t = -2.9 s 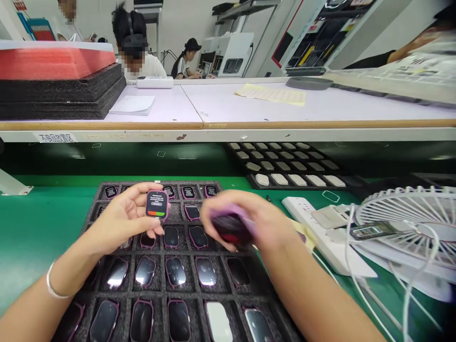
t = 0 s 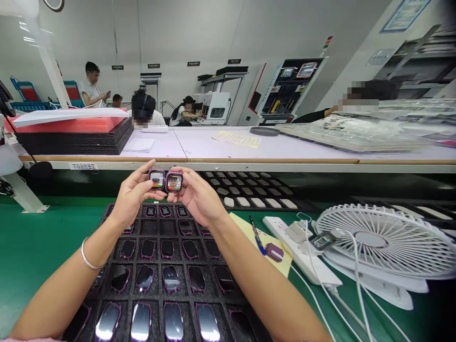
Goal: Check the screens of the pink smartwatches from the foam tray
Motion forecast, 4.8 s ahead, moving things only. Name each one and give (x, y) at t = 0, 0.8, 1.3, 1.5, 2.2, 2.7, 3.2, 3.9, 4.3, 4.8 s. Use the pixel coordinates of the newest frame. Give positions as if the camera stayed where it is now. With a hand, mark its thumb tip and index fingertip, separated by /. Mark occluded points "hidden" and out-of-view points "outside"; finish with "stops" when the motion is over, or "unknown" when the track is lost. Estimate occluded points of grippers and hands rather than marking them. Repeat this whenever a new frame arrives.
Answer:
pink smartwatch: (157, 180) (155, 172) (155, 206) (154, 212) (157, 215) (156, 215) (152, 212) (156, 219) (154, 218) (152, 227)
pink smartwatch: (174, 181) (177, 170) (173, 205) (172, 211) (173, 215) (173, 215) (182, 211) (174, 221) (170, 220) (168, 228)
left hand: (155, 180)/(155, 161) (167, 179)/(158, 155) (163, 213)/(158, 192) (162, 216)/(157, 202) (159, 219)/(160, 206) (157, 218)/(158, 205) (154, 213)/(154, 201) (157, 218)/(157, 209) (158, 227)/(156, 210) (158, 229)/(159, 214)
right hand: (179, 171)/(171, 170) (173, 179)/(175, 156) (173, 212)/(170, 192) (172, 215)/(169, 200) (171, 221)/(170, 206) (174, 216)/(171, 203) (188, 213)/(181, 200) (168, 221)/(169, 214) (169, 231)/(165, 211) (176, 220)/(175, 209)

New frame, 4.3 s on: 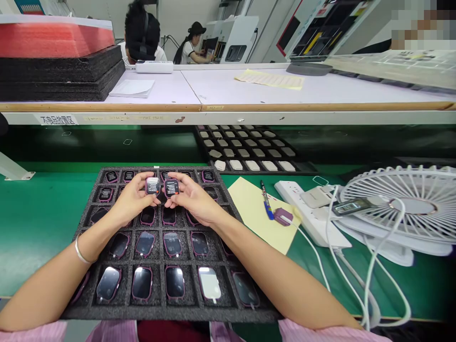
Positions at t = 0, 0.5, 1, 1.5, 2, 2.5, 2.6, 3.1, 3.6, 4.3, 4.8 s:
pink smartwatch: hidden hidden hidden (166, 174) (146, 181) (148, 184) stops
pink smartwatch: hidden hidden (207, 190) (185, 179) (167, 180) (165, 186) (164, 186) (167, 186) stops
left hand: (158, 195)/(155, 176) (157, 196)/(158, 180) (195, 196)/(191, 194) (175, 170)/(169, 170) (157, 185)/(154, 176) (157, 188)/(155, 176) stops
right hand: (170, 199)/(166, 176) (178, 186)/(177, 174) (206, 192)/(210, 185) (179, 172)/(180, 173) (171, 184)/(164, 175) (170, 190)/(159, 178) (170, 191)/(159, 179) (172, 191)/(161, 178) stops

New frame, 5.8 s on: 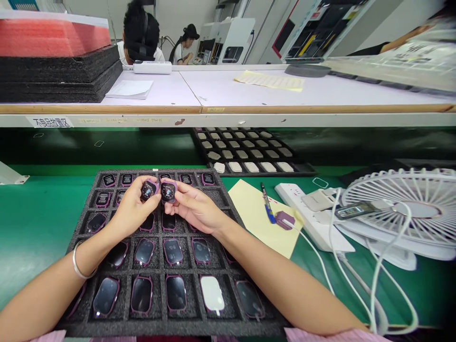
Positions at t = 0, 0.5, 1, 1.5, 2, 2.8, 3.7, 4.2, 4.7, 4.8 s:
pink smartwatch: (148, 190) (155, 192) (156, 192) (156, 194) (157, 193) (160, 195) (159, 192) (155, 193) (148, 195) (147, 185)
pink smartwatch: (168, 191) (174, 190) (175, 191) (176, 192) (175, 192) (177, 193) (177, 191) (173, 200) (225, 289) (199, 208)
left hand: (161, 194)/(156, 181) (157, 181)/(157, 180) (161, 192)/(156, 181) (162, 195)/(156, 185) (159, 201)/(157, 185) (161, 196)/(161, 186) (164, 196)/(160, 182) unknown
right hand: (174, 194)/(163, 182) (175, 186)/(169, 179) (172, 196)/(169, 182) (173, 199)/(169, 183) (172, 201)/(169, 183) (172, 196)/(170, 185) (174, 199)/(171, 183) (169, 216)/(167, 188) (204, 330)/(197, 255) (196, 242)/(190, 189)

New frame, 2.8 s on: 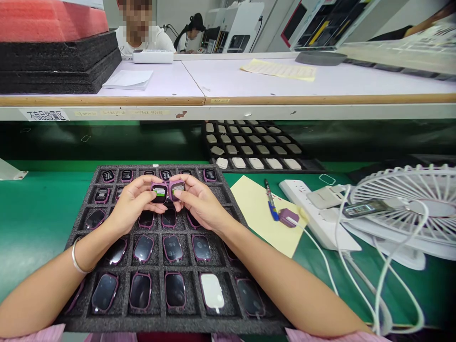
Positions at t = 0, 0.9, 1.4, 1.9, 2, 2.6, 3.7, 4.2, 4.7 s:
pink smartwatch: (160, 192) (158, 189) (154, 190) (145, 193) (145, 181) (152, 185) hidden hidden (154, 185)
pink smartwatch: (177, 190) (177, 188) (172, 197) (227, 297) (200, 208) (177, 186) hidden hidden hidden
right hand: (172, 193)/(170, 181) (174, 196)/(171, 179) (169, 214)/(167, 184) (204, 341)/(196, 259) (196, 244)/(190, 186) (182, 176)/(170, 175) unknown

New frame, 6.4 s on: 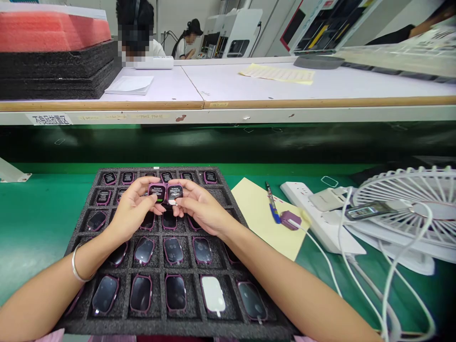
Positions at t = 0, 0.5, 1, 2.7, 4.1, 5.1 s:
pink smartwatch: (157, 192) (157, 192) (157, 192) (174, 315) (152, 194) (155, 189)
left hand: (160, 196)/(158, 181) (159, 197)/(157, 182) (160, 197)/(157, 183) (190, 338)/(209, 334) (163, 207)/(156, 185) (163, 200)/(155, 172)
right hand: (174, 203)/(168, 184) (174, 203)/(169, 185) (175, 203)/(170, 183) (173, 202)/(171, 183) (182, 179)/(172, 184) (178, 203)/(174, 180)

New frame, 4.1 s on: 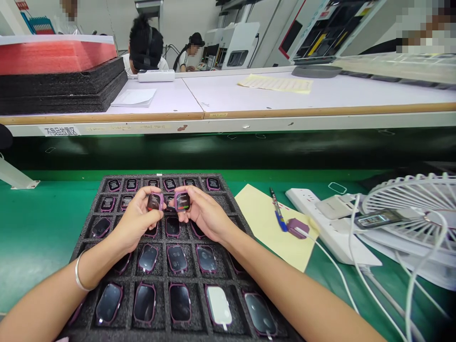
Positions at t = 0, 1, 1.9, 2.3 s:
left hand: (167, 214)/(160, 192) (166, 207)/(158, 180) (169, 209)/(160, 185) (167, 209)/(159, 188)
right hand: (185, 187)/(175, 191) (181, 210)/(177, 187) stops

